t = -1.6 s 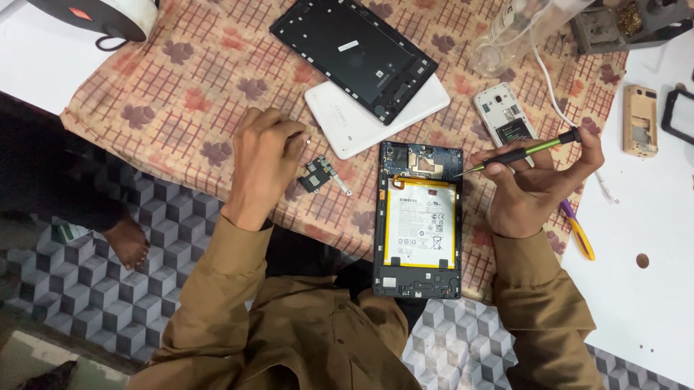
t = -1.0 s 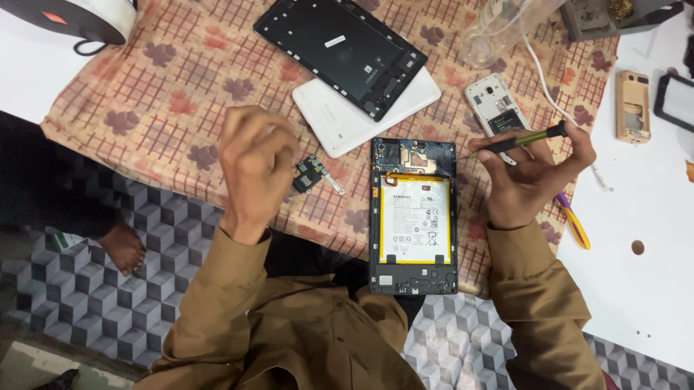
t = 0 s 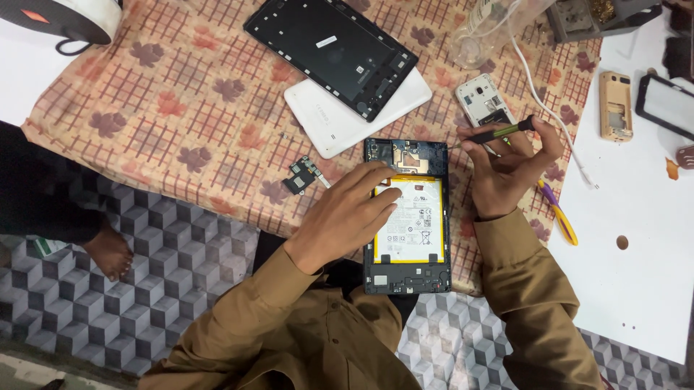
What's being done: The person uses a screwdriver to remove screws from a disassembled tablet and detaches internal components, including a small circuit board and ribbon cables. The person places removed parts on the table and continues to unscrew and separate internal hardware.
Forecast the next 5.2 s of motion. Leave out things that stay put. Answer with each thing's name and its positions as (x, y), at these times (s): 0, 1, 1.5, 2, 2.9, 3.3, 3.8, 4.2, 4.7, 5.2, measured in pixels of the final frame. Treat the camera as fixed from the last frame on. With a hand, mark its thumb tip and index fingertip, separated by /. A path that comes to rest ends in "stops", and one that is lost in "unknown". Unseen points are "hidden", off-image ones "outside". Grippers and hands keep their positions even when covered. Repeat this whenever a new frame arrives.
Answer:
black and green precision screwdriver: (494, 133) (484, 130) (476, 130) (483, 126) (481, 123) (484, 124) (483, 128) (485, 124) stops
left hand: (392, 208)/(392, 195) (391, 210)/(393, 195) (390, 208)/(392, 193) (389, 207)/(390, 194) (389, 207)/(390, 192) (389, 207)/(390, 192) (389, 207)/(390, 192) (390, 208)/(391, 193) (363, 184)/(367, 148) (381, 190)/(385, 183)
right hand: (469, 140)/(526, 125) (458, 147)/(513, 116) (450, 153)/(502, 122) (453, 136)/(516, 104) (460, 135)/(510, 106) (467, 142)/(514, 108) (455, 140)/(518, 107) (457, 136)/(517, 100) (464, 139)/(518, 106) (466, 134)/(525, 106)

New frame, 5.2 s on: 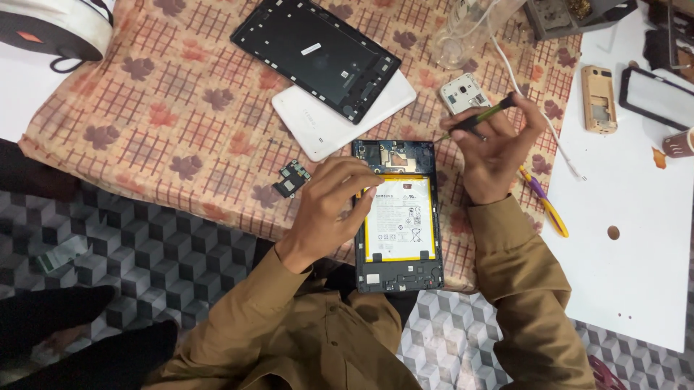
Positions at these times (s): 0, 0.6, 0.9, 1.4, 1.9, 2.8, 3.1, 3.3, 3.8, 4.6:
black and green precision screwdriver: (477, 119) (485, 113) (452, 119) (512, 120) (465, 140) (459, 124) (457, 119) (445, 128) stops
left hand: (373, 190)/(377, 182) (405, 182)/(399, 146) (394, 161)/(395, 154) (252, 128)/(259, 114) (263, 124)/(262, 113) (395, 218)/(401, 193) (396, 221)/(397, 199) stops
right hand: (455, 133)/(510, 103) (456, 125)/(539, 82) (426, 136)/(498, 85) (490, 138)/(537, 93) (465, 161)/(474, 131) (464, 141)/(471, 88) (453, 128)/(484, 93) (440, 137)/(473, 106) (442, 138)/(474, 111) (442, 142)/(472, 117)

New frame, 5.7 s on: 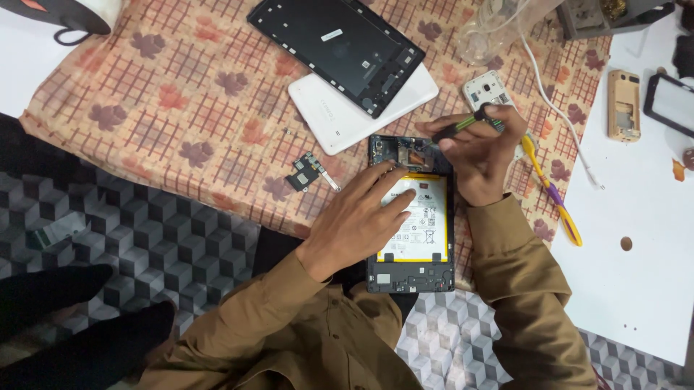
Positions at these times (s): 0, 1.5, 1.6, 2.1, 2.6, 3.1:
black and green precision screwdriver: (455, 128) (451, 126) (453, 124) (454, 124) (455, 121) (475, 115)
right hand: (440, 141)/(483, 111) (432, 153)/(486, 112) (436, 134)/(488, 93) (432, 147)/(485, 105) (439, 138)/(487, 102) (453, 132)/(514, 96)

